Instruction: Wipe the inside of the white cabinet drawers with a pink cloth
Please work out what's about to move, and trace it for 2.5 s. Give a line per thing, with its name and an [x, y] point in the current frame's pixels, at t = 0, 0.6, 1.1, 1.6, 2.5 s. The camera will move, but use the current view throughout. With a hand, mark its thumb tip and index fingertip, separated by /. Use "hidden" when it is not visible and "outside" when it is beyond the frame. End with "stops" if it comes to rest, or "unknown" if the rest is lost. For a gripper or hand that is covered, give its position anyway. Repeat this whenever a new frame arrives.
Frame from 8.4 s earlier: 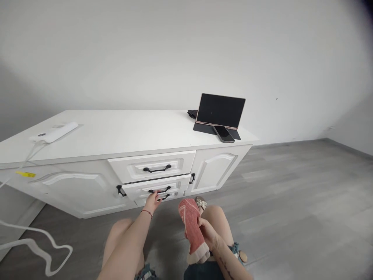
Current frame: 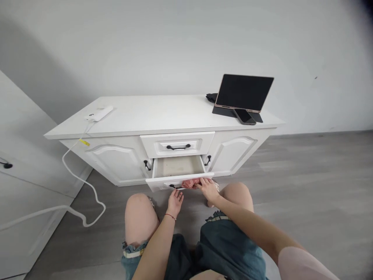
pink cloth: [194, 184] [198, 184] [188, 189] [156, 188] [208, 173]
left hand: [176, 190]/[176, 189] [179, 190]/[177, 190] [176, 192]/[175, 190] [157, 199]/[159, 197] [176, 184]/[174, 184]
right hand: [199, 187]/[196, 185] [204, 191]/[200, 184] [175, 185]/[174, 186] [162, 185]/[161, 182] [210, 178]/[208, 171]

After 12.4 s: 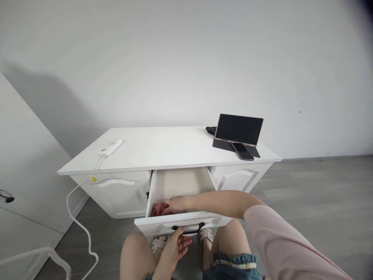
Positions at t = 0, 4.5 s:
pink cloth: [160, 208] [191, 208]
right hand: [171, 217]/[165, 216] [205, 215]/[197, 217]

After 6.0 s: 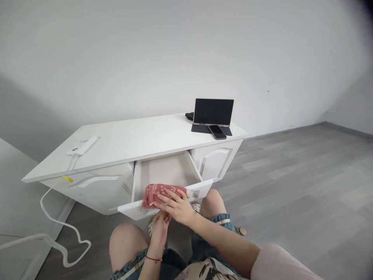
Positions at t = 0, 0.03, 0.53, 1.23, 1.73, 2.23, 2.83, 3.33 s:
pink cloth: [163, 194] [167, 194] [201, 190] [201, 194] [162, 204] [148, 218] [192, 200] [185, 194]
left hand: [165, 205]/[165, 205] [166, 207]/[166, 207] [167, 207]/[167, 208] [166, 207]/[167, 207] [159, 215]/[162, 212] [145, 240]/[146, 235] [170, 203]/[169, 201] [168, 204]/[166, 202]
right hand: [166, 207]/[156, 203] [170, 206]/[160, 202] [205, 197]/[194, 198] [207, 202]/[194, 203] [165, 220]/[156, 215] [151, 229]/[146, 224] [197, 208]/[188, 206] [188, 203]/[181, 201]

